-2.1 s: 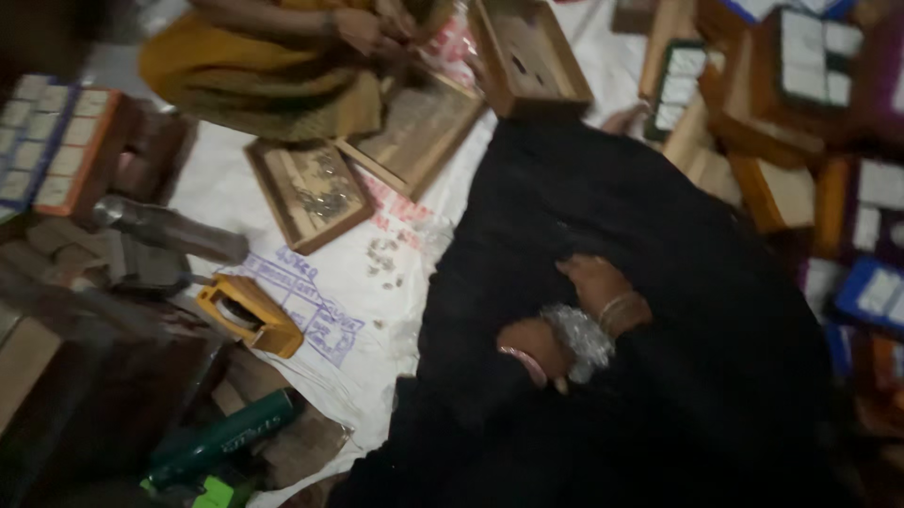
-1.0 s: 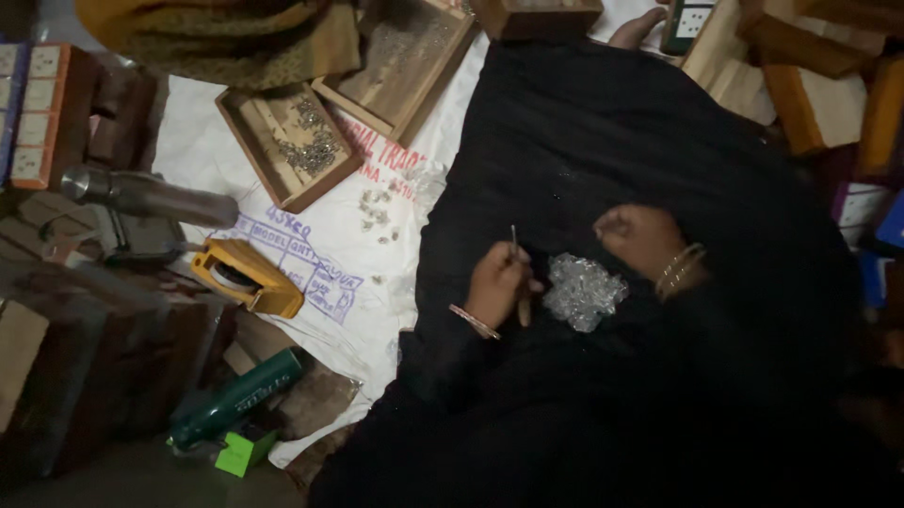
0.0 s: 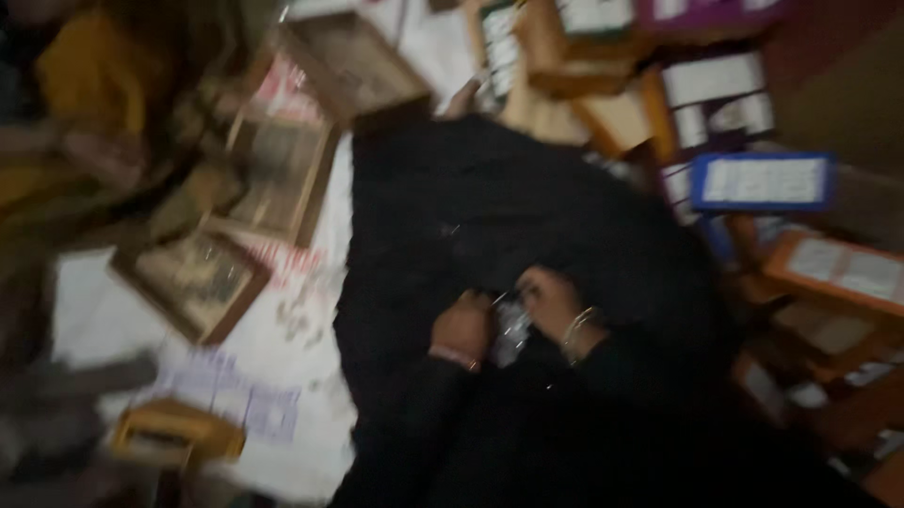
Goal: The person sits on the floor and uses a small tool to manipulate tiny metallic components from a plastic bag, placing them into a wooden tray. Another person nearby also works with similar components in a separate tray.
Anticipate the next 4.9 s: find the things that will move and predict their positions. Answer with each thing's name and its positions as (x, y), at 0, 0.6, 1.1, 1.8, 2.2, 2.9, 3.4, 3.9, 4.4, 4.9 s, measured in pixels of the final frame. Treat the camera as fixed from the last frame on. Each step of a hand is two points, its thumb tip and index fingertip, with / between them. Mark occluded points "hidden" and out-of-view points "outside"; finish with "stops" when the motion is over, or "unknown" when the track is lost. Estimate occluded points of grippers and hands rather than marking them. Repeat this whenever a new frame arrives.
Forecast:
small thin hand tool: (494, 302) (462, 301) (486, 313) (497, 295) (496, 287) (486, 295) (497, 297) (491, 294) (495, 295) (500, 296)
left hand: (489, 315)/(483, 310) (471, 310)/(476, 301) (507, 319)/(504, 308) (513, 301)/(512, 301) (512, 295)/(514, 297) (502, 305)/(506, 302) (508, 310)/(513, 310) (509, 305)/(511, 309) (511, 307)/(514, 308) (510, 311)/(506, 299)
right hand: (527, 295)/(521, 288) (490, 317)/(492, 312) (534, 295)/(529, 300) (534, 290)/(531, 291) (528, 296)/(527, 297) (522, 301)/(520, 305) (522, 301)/(520, 306) (522, 305)/(519, 303) (525, 304)/(526, 307) (529, 291)/(525, 295)

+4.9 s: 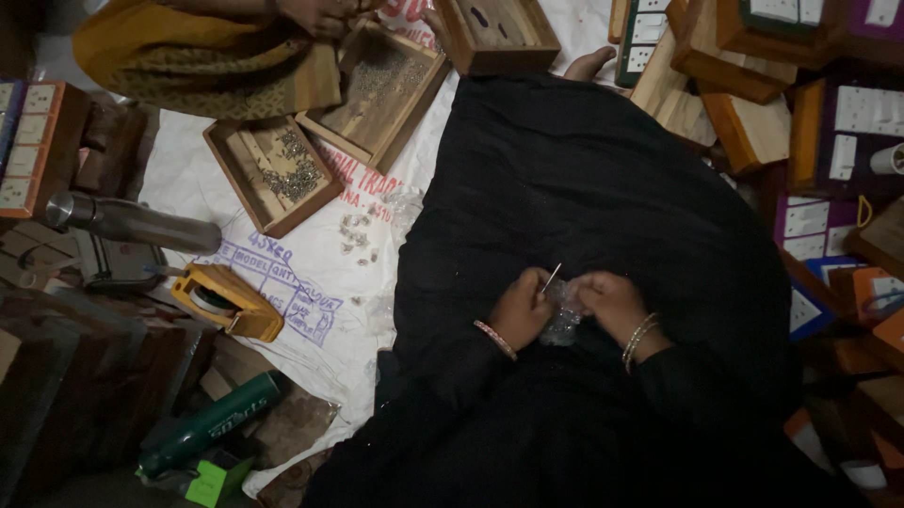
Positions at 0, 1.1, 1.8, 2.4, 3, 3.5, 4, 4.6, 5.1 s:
small thin hand tool: (548, 282) (560, 285) (540, 264) (541, 273) (538, 274) (546, 277) (547, 288) (564, 294) (534, 271)
left hand: (553, 300)/(553, 288) (553, 295)/(549, 288) (535, 276)/(534, 276) (548, 291)/(550, 290) (536, 286)/(537, 276) (545, 294)/(546, 282) (558, 297)/(552, 286) (553, 301)/(557, 292) (546, 286)/(549, 285)
right hand: (577, 288)/(572, 290) (567, 281)/(560, 282) (566, 318)/(561, 324) (561, 295)/(559, 298) (573, 298)/(574, 297) (568, 291)/(561, 287) (563, 288)/(556, 276) (617, 260)/(601, 255) (570, 284)/(567, 280)

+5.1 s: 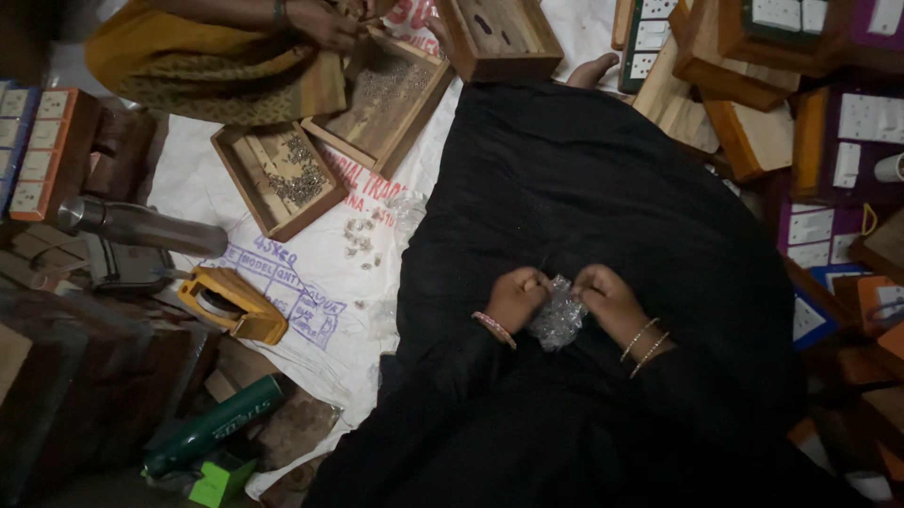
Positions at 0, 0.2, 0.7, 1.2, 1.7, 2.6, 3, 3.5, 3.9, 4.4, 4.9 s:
small thin hand tool: (537, 277) (540, 279) (547, 283) (543, 284) (563, 283) (570, 277) (561, 278) (561, 280) (551, 275) (535, 260) (546, 278)
left hand: (549, 293)/(552, 291) (548, 294)/(554, 291) (556, 297)/(560, 293) (553, 294)/(557, 292) (556, 297)/(558, 283) (559, 290)/(559, 283) (553, 289)/(547, 286) (564, 299)/(562, 293) (554, 292)/(557, 289) (538, 276)/(537, 279) (552, 291)/(558, 278)
right hand: (573, 290)/(570, 286) (569, 292)/(566, 293) (570, 294)/(567, 291) (566, 299)/(565, 301) (588, 276)/(582, 278) (574, 282)/(573, 269) (570, 287)/(568, 296) (568, 304)/(570, 307) (571, 289)/(568, 293) (570, 302)/(570, 305) (569, 298)/(567, 295)

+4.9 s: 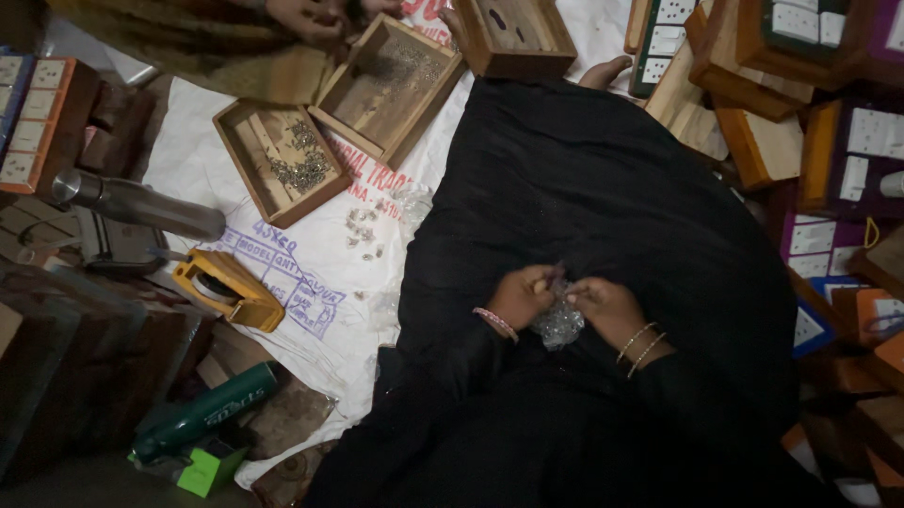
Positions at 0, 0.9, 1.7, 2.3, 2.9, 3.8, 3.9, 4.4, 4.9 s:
small thin hand tool: (549, 277) (555, 272) (541, 271) (537, 273) (561, 278) (573, 276) (571, 278) (538, 253) (552, 279)
left hand: (555, 290)/(561, 277) (550, 291)/(546, 283) (552, 287)/(555, 286) (546, 290)/(547, 290) (560, 290)/(554, 281) (563, 289)/(559, 282) (563, 287)/(557, 279) (547, 273)/(543, 272) (556, 290)/(556, 286)
right hand: (570, 298)/(568, 295) (616, 262)/(610, 281) (570, 294)/(566, 294) (557, 295)/(555, 293) (580, 279)/(574, 279) (575, 276)/(575, 265) (577, 276)/(577, 272) (559, 311)/(557, 313) (563, 300)/(564, 297)

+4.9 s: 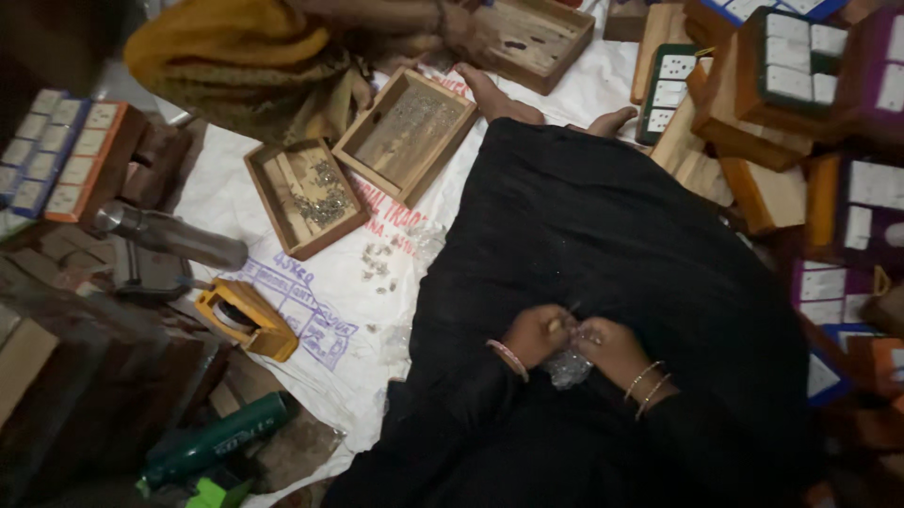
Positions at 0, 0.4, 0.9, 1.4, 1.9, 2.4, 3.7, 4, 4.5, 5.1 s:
small thin hand tool: (564, 317) (563, 311) (568, 309) (557, 299) (565, 314) (588, 338) (600, 339) (603, 327) (609, 345) (562, 260)
clear plastic bag of tiny metal parts: (568, 364) (569, 361) (569, 363) (567, 353) (568, 359) hidden (557, 335) stops
left hand: (567, 328)/(567, 325) (565, 324)/(565, 318) (565, 321)/(560, 319) (556, 313)/(552, 314) (566, 326)/(569, 321) (598, 353)/(598, 324) (611, 359)/(614, 340) (598, 353)/(594, 343) (594, 362)/(594, 356) (559, 284)/(558, 283)
right hand: (574, 339)/(575, 336) (575, 325)/(571, 329) (573, 328)/(569, 334) (582, 332)/(580, 335) (586, 326)/(582, 331) (614, 312)/(595, 323) (598, 336)/(600, 285) (591, 331)/(576, 305) (587, 345)/(575, 306) (600, 325)/(600, 294)

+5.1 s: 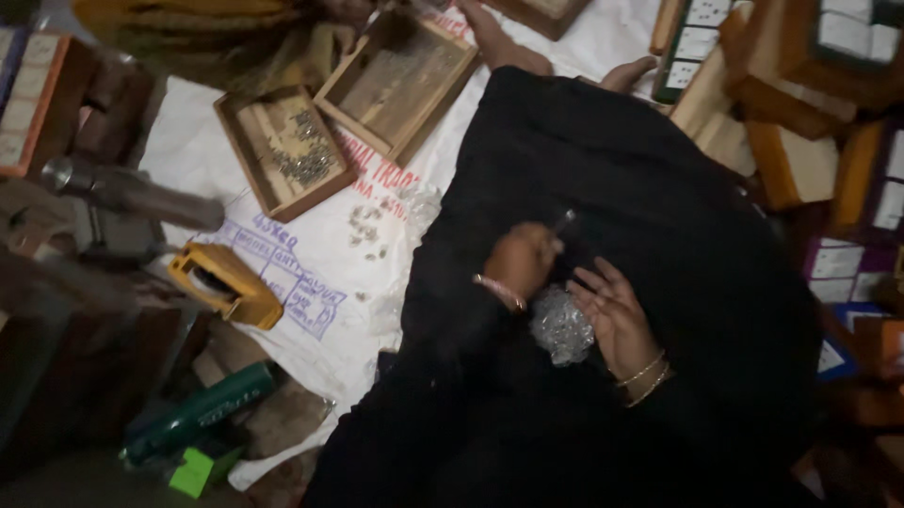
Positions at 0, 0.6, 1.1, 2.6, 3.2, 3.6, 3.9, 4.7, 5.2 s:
small thin hand tool: (561, 226) (564, 219) (561, 221) (545, 279) (533, 277) (519, 272) (515, 269) (529, 266) (542, 277)
left hand: (556, 251)/(554, 249) (550, 225)/(550, 226) (544, 221)/(546, 223) (551, 295)/(559, 289) (545, 288)/(546, 282) (525, 282)/(532, 283) (523, 276)/(530, 276) (540, 280)/(539, 282) (549, 281)/(541, 279)
right hand: (598, 296)/(599, 262) (600, 297)/(601, 269) (609, 290)/(610, 263) (569, 298)/(565, 295) (557, 288)/(555, 287) (550, 283)/(549, 281) (541, 283)/(541, 283) (544, 285)/(547, 278) (551, 293)/(546, 288)

